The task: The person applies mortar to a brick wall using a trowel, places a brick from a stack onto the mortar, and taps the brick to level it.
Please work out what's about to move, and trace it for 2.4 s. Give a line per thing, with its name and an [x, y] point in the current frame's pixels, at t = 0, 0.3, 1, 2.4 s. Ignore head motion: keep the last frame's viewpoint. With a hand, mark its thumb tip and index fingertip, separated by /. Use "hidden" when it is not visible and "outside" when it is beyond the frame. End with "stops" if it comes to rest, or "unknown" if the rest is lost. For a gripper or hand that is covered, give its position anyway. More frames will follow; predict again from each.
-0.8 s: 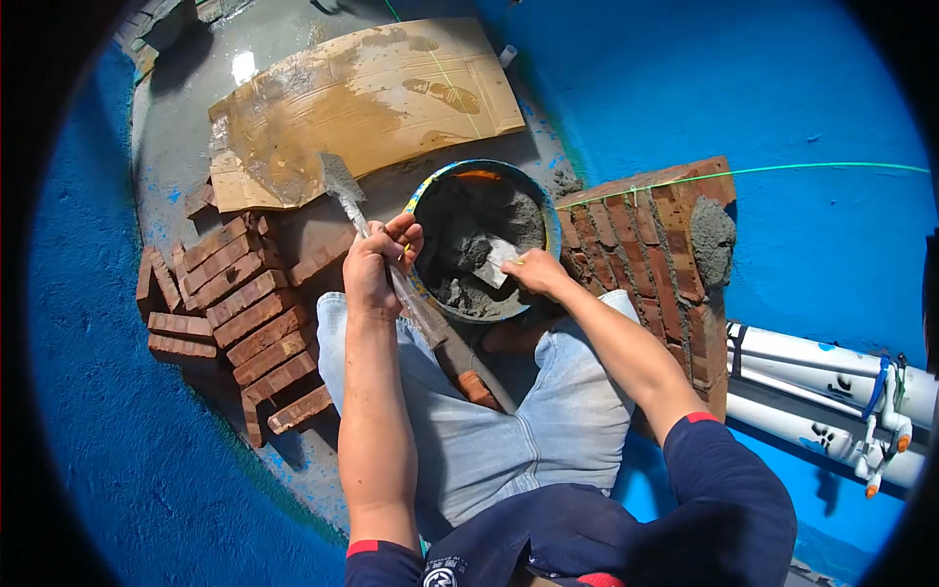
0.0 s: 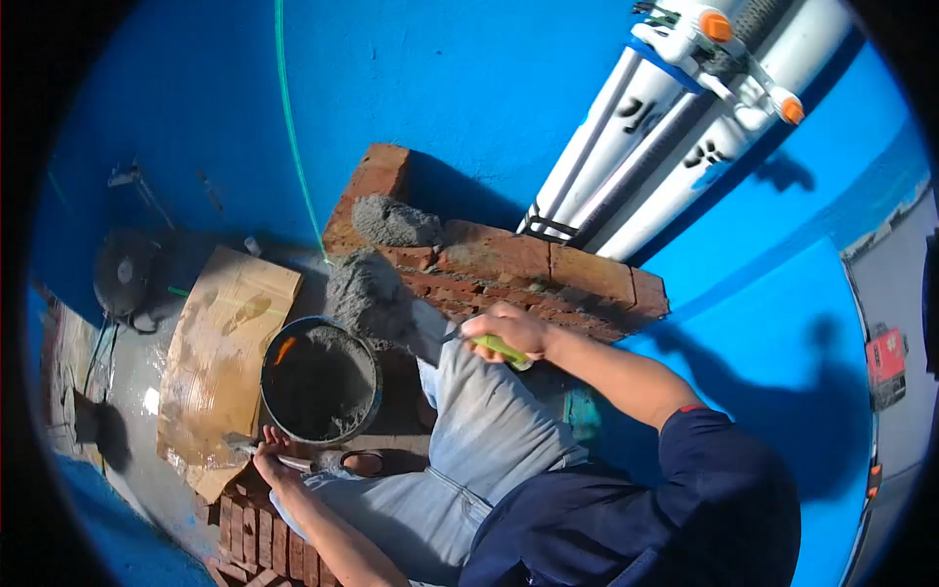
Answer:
green-handled trowel: [455, 336] [585, 258] [469, 267] [361, 374]
long metal bricklaying knife: [276, 455] [284, 443] [296, 442] [272, 455]
left hand: [270, 442]/[266, 425] [287, 436]/[284, 420] [299, 434]/[289, 424] [268, 446]/[259, 437]
right hand: [466, 325]/[469, 345] [592, 275]/[594, 282] [455, 291]/[468, 264] [357, 374]/[374, 389]

